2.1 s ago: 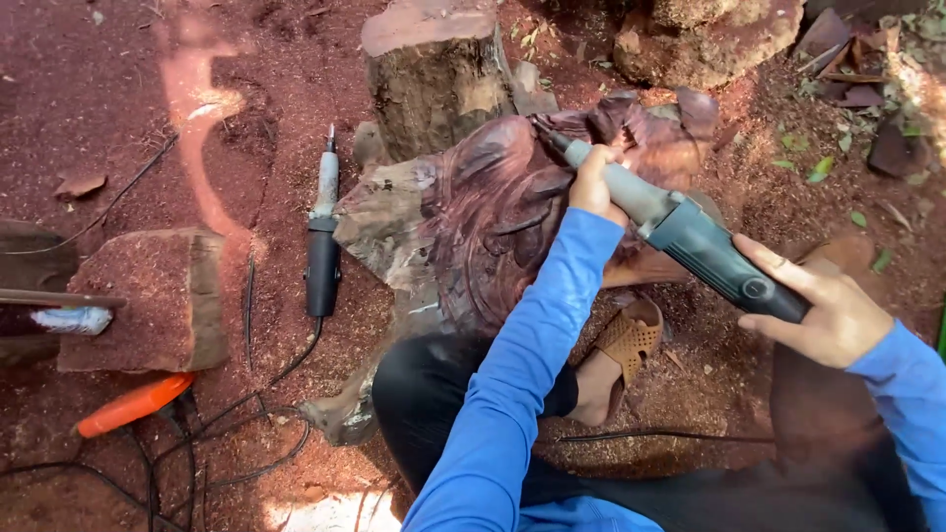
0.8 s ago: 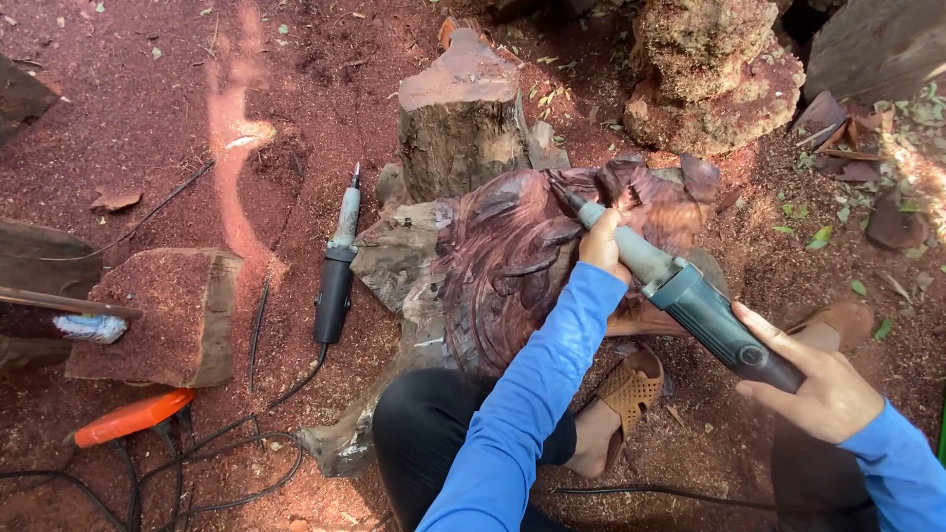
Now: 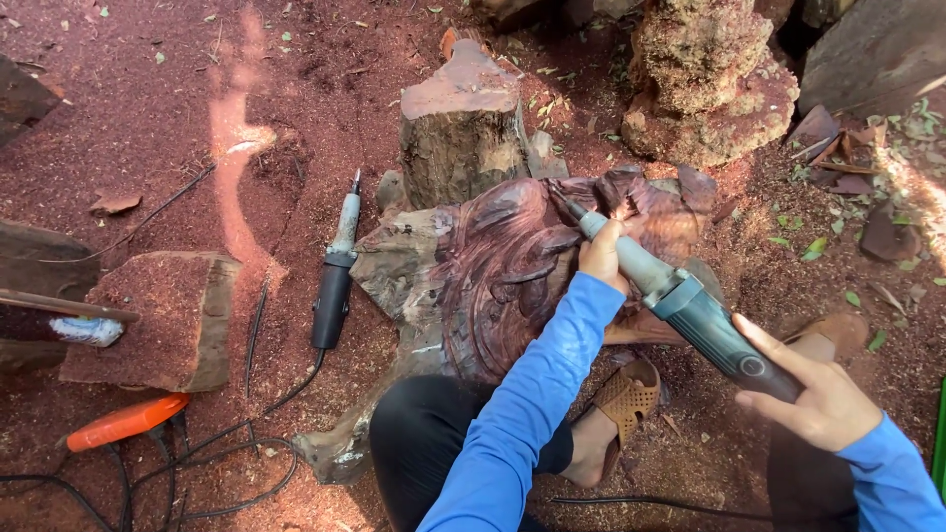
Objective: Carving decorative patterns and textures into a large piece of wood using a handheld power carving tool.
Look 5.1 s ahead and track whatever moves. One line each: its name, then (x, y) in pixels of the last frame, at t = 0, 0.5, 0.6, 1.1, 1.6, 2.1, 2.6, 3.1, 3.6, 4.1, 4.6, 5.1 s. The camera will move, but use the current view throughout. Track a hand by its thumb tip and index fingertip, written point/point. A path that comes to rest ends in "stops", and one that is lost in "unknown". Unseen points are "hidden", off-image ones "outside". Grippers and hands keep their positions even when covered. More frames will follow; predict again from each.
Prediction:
left hand: (618, 228)/(629, 218) (619, 227)/(629, 215) (620, 228)/(627, 212) (622, 229)/(629, 212) (622, 230)/(631, 218) (621, 228)/(631, 219) (623, 230)/(641, 220) (623, 228)/(630, 211) (625, 229)/(635, 217) (625, 230)/(638, 222) (630, 232)/(645, 230) (629, 230)/(635, 218)
right hand: (747, 406)/(739, 317) (768, 396)/(751, 306) (769, 396)/(752, 308) (763, 400)/(746, 310) (758, 401)/(743, 309) (765, 400)/(749, 310) (772, 396)/(754, 309) (766, 396)/(750, 310) (760, 401)/(747, 311) (761, 403)/(749, 313) stops

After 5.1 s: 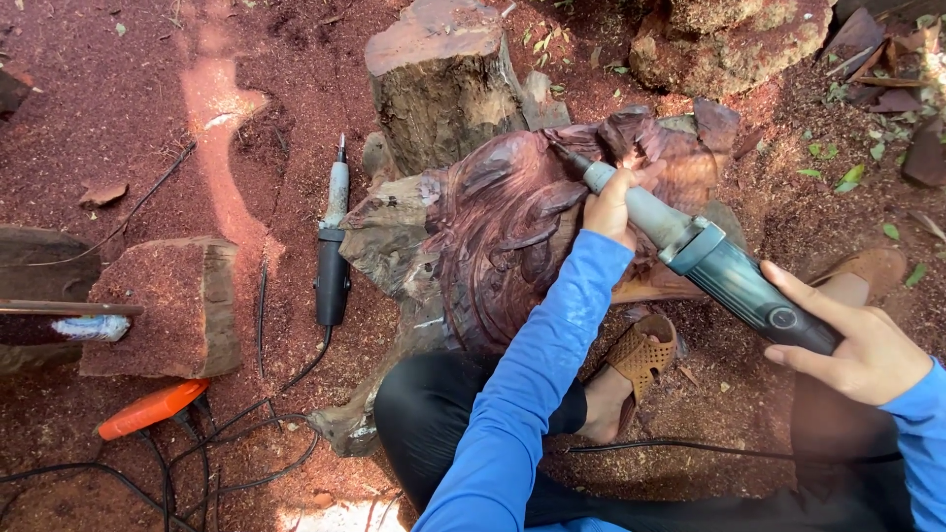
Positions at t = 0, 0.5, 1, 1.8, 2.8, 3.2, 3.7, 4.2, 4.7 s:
right hand: (781, 364)/(770, 267) (783, 359)/(770, 266) (791, 344)/(774, 254) (793, 344)/(772, 253) (832, 347)/(792, 240) (818, 346)/(780, 241) (811, 349)/(774, 247) stops

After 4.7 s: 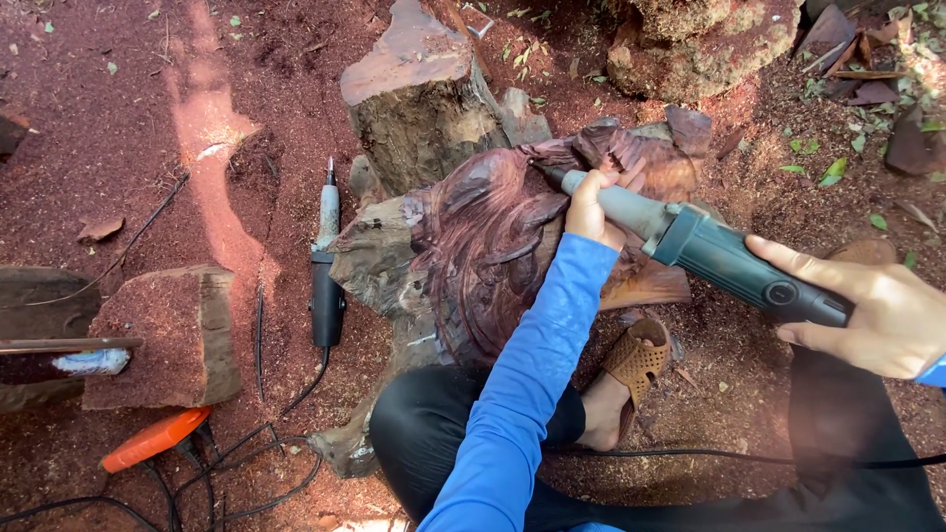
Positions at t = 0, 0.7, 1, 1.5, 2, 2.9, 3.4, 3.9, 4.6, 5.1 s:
teal and grey die grinder: (687, 239) (694, 244) (693, 246) (693, 246) (693, 245) (718, 304) (707, 340) (698, 346) (689, 264) (687, 246)
left hand: (608, 179)/(609, 166) (608, 187)/(614, 161) (608, 186)/(624, 168) (608, 187)/(626, 169) (608, 184)/(624, 168) (661, 201)/(667, 186) (666, 234)/(675, 218) (661, 242)/(664, 227) (612, 193)/(632, 182) (605, 183)/(615, 177)
right hand: (800, 341)/(756, 240) (798, 338)/(758, 250) (796, 338)/(758, 249) (798, 335)/(757, 249) (793, 333)/(754, 249) (791, 411)/(796, 317) unknown

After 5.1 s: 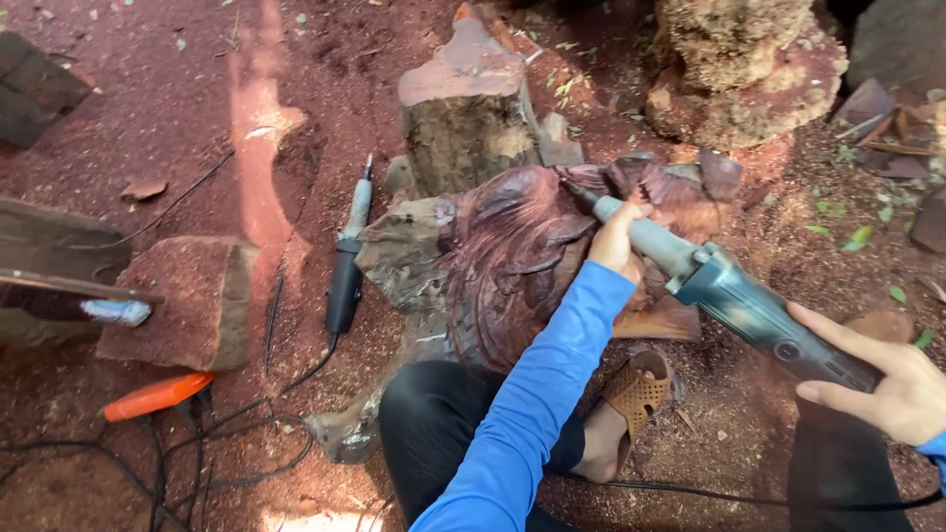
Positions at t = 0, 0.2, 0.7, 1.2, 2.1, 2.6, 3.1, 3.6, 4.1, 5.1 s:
teal and grey die grinder: (709, 281) (712, 281) (717, 285) (712, 281) (715, 293) (710, 294) (713, 293) (723, 297) (727, 277) (737, 301)
left hand: (637, 210)/(647, 206) (642, 209)/(651, 204) (652, 210)/(659, 206) (639, 210)/(650, 209) (651, 214)/(659, 212) (645, 218)/(653, 215) (655, 217)/(667, 212) (663, 221)/(675, 214) (652, 204)/(652, 193) (674, 228)/(677, 219)
right hand: (811, 401)/(800, 309) (808, 403)/(798, 313) (810, 411)/(804, 320) (814, 401)/(800, 309) (805, 419)/(798, 327) (803, 418)/(790, 326) (803, 418)/(793, 328) (814, 424)/(806, 334) (836, 400)/(818, 300) (833, 430)/(826, 330)

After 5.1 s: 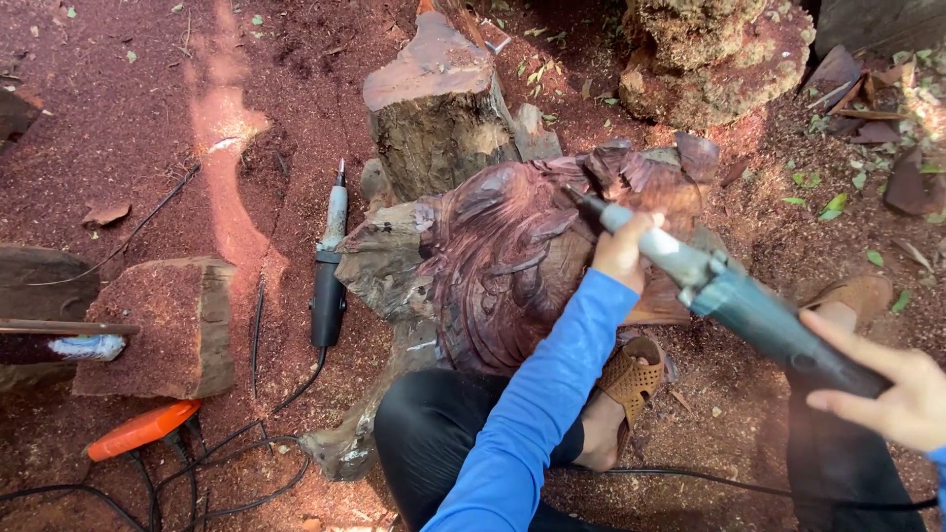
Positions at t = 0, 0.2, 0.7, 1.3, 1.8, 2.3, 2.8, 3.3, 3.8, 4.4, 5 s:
teal and grey die grinder: (720, 290) (724, 317) (696, 282) (697, 284) (697, 286) (698, 287) (702, 292) (704, 299) (700, 304) (697, 315) (695, 319)
left hand: (654, 220)/(657, 211) (664, 241)/(670, 220) (621, 214)/(628, 210) (624, 216)/(633, 211) (626, 221)/(625, 204) (628, 219)/(632, 215) (635, 221)/(637, 214) (640, 226)/(646, 220) (640, 229)/(646, 223) (641, 239)/(654, 232) (641, 236)/(649, 230)
right hand: (820, 410)/(808, 313) (807, 431)/(800, 347) (797, 387)/(771, 297) (791, 394)/(775, 300) (788, 394)/(769, 299) (789, 392)/(771, 300) (786, 397)/(775, 307) (782, 405)/(776, 316) (774, 413)/(772, 325) (760, 423)/(762, 343) (751, 429)/(757, 348)

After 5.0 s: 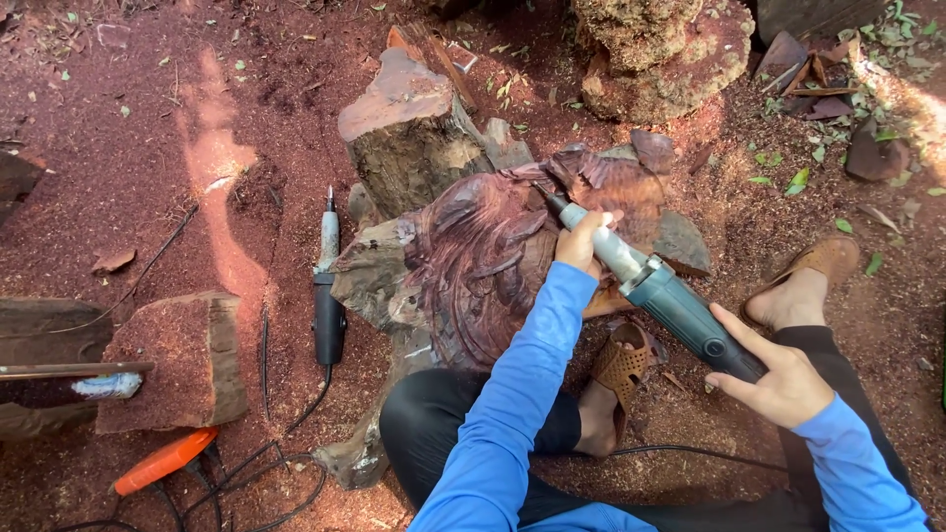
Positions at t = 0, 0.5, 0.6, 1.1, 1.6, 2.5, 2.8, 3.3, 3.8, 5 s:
teal and grey die grinder: (656, 290) (665, 304) (665, 303) (663, 286) (660, 284) (660, 271) (661, 265) (669, 250) (668, 252) (663, 256)
left hand: (598, 218)/(607, 212) (616, 225)/(617, 215) (616, 223)/(618, 214) (601, 220)/(607, 214) (599, 219)/(607, 213) (591, 213)/(598, 212) (589, 211)/(601, 206) (593, 197)/(609, 200) (593, 198)/(601, 193) (589, 201)/(601, 198)
right hand: (719, 387)/(716, 310) (714, 406)/(721, 328) (715, 404)/(721, 325) (729, 383)/(723, 305) (730, 377)/(722, 299) (736, 363)/(720, 284) (750, 348)/(728, 271) (779, 332)/(745, 250) (770, 337)/(741, 256) (760, 340)/(731, 256)

